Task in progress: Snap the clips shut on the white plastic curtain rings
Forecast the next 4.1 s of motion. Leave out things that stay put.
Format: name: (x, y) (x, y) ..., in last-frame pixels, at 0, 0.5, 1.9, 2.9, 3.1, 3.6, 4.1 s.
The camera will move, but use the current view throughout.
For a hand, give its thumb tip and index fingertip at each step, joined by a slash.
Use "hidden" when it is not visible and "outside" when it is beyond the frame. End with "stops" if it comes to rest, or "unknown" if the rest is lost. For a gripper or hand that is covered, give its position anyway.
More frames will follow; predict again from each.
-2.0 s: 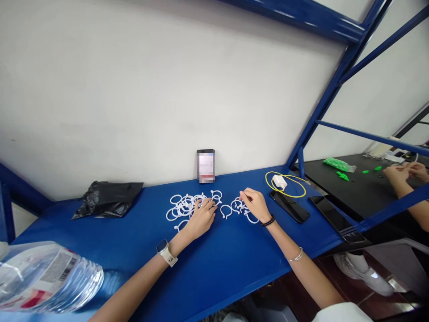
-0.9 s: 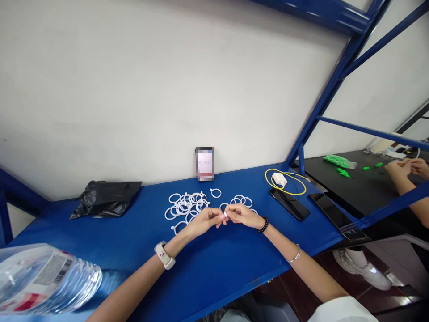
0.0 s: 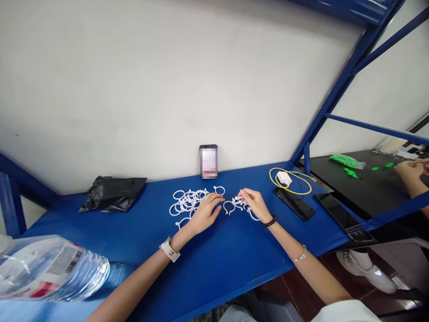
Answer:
white plastic curtain ring: (220, 191) (220, 191) (219, 205) (224, 206) (224, 204) (241, 198) hidden
left hand: (222, 206)/(227, 202) (220, 212)/(227, 207) (218, 204)/(220, 206) (221, 205)/(218, 214) (221, 201)/(222, 209) (206, 200)/(209, 197) (212, 196)/(213, 198)
right hand: (240, 190)/(238, 200) (228, 199)/(221, 193) (223, 201)/(223, 208) (229, 204)/(232, 210) (228, 198)/(231, 207) (239, 188)/(238, 197) (228, 198)/(228, 203)

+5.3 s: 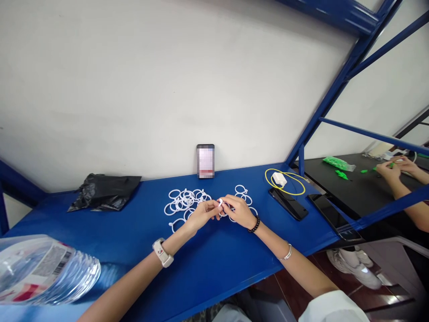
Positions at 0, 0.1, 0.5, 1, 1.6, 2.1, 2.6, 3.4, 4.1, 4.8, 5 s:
white plastic curtain ring: (221, 206) (221, 206) (222, 206) (222, 207) (224, 207) (224, 204) (239, 195) hidden hidden hidden hidden
white plastic curtain ring: hidden hidden hidden hidden hidden hidden (206, 199) (210, 202) (218, 202) (222, 208) (222, 210)
left hand: (225, 207)/(224, 212) (225, 205)/(224, 212) (224, 203)/(223, 215) (225, 205)/(222, 216) (226, 205)/(221, 218) (225, 203)/(225, 216) (206, 200)/(209, 201) (211, 202)/(210, 203) (219, 204)/(217, 206) (223, 206)/(223, 216) (223, 208)/(219, 220)
right hand: (223, 203)/(218, 202) (223, 203)/(218, 203) (224, 203)/(216, 199) (224, 203)/(218, 205) (225, 203)/(218, 205) (230, 196)/(223, 195) (240, 187)/(235, 192) (225, 200)/(221, 199) (223, 200)/(220, 204) (225, 203)/(226, 210) (227, 205)/(226, 212)

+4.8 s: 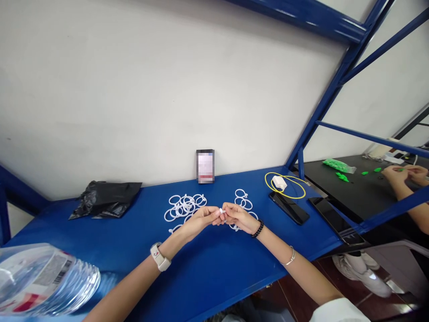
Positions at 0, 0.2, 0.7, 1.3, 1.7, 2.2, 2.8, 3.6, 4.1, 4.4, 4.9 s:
white plastic curtain ring: (222, 214) (221, 215) (223, 209) (238, 199) hidden hidden hidden hidden hidden hidden hidden
white plastic curtain ring: hidden hidden hidden (210, 217) (219, 212) (222, 214) (226, 214) (244, 198) hidden hidden hidden
white plastic curtain ring: hidden hidden hidden hidden hidden hidden hidden hidden (209, 214) (220, 214) (223, 213)
left hand: (222, 211)/(223, 222) (222, 213)/(219, 226) (219, 205)/(222, 215) (209, 210)/(209, 211) (217, 209)/(216, 213) (227, 215)/(225, 224) (229, 217)/(225, 228) (205, 206)/(209, 208) (208, 214)/(209, 218) (224, 215)/(219, 219) (226, 213)/(222, 227)
right hand: (225, 208)/(225, 216) (226, 210)/(226, 218) (231, 201)/(231, 210) (236, 194)/(236, 206) (221, 211)/(222, 212) (224, 212)/(224, 215) (225, 211)/(225, 218) (245, 192)/(241, 193) (231, 203)/(226, 205) (222, 214)/(219, 213) (222, 208)/(223, 217)

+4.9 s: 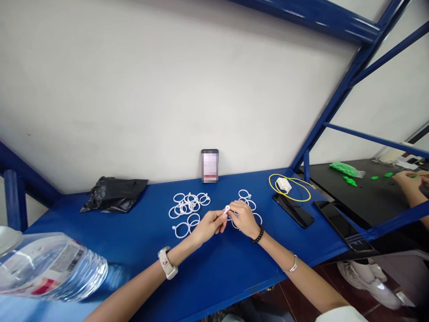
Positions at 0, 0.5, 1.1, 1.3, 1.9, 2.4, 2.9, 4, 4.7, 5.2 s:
white plastic curtain ring: (227, 212) (230, 210) (244, 202) hidden hidden hidden hidden hidden hidden hidden
white plastic curtain ring: hidden hidden hidden (199, 200) (226, 211) (227, 212) (232, 203) hidden hidden hidden
white plastic curtain ring: hidden hidden hidden hidden (216, 205) (216, 205) hidden (226, 212) (226, 216) (233, 224)
left hand: (230, 213)/(225, 227) (233, 217)/(225, 230) (206, 204)/(210, 197) (203, 204)/(206, 204) (227, 211)/(228, 220) (227, 212)/(226, 225) (227, 212)/(231, 211) (226, 214)/(227, 227) (229, 217)/(225, 233) (234, 222)/(227, 239)
right hand: (226, 207)/(226, 216) (226, 203)/(223, 218) (242, 197)/(236, 198) (240, 198)/(234, 201) (228, 208)/(226, 215) (224, 209)/(226, 223) (234, 197)/(230, 207) (226, 211)/(221, 210) (227, 211)/(222, 218) (225, 206)/(225, 224)

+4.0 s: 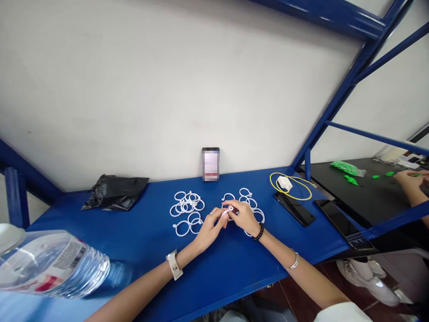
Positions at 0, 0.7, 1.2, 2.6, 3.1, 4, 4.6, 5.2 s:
white plastic curtain ring: (227, 210) (228, 214) (234, 222) (226, 208) (225, 211) stops
left hand: (227, 213)/(228, 225) (230, 216)/(226, 231) (235, 220)/(229, 237) (226, 213)/(226, 218) (228, 211)/(229, 221) (228, 211)/(219, 227) (231, 215)/(223, 232) (232, 214)/(226, 234)
right hand: (227, 209)/(222, 208) (228, 209)/(223, 216) (226, 204)/(226, 222) (229, 206)/(224, 203) (226, 209)/(223, 208) (229, 209)/(229, 219) (225, 211)/(231, 224) (226, 210)/(227, 221)

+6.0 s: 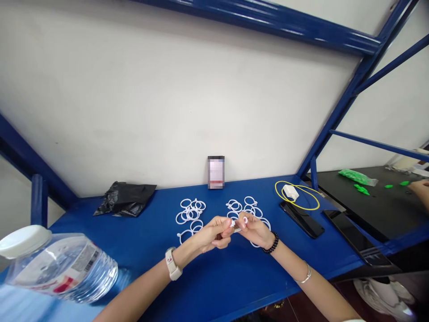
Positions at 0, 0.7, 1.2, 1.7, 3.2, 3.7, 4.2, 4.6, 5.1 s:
white plastic curtain ring: (239, 224) (245, 211) hidden hidden hidden hidden hidden hidden hidden
white plastic curtain ring: hidden hidden (197, 207) (226, 214) (229, 218) (229, 219) (229, 221) (231, 222) (230, 215)
left hand: (232, 219)/(224, 233) (210, 209)/(225, 194) (202, 211)/(207, 203) (226, 212)/(227, 210) (230, 217)/(233, 215) (231, 215)/(232, 228) (230, 217)/(230, 228) (232, 220)/(231, 230) (227, 214)/(230, 222)
right hand: (242, 218)/(243, 227) (245, 201)/(243, 212) (241, 204)/(240, 216) (232, 214)/(229, 213) (233, 216)/(228, 214) (231, 216)/(229, 216) (230, 220)/(226, 219) (232, 221)/(229, 221) (243, 210)/(236, 211)

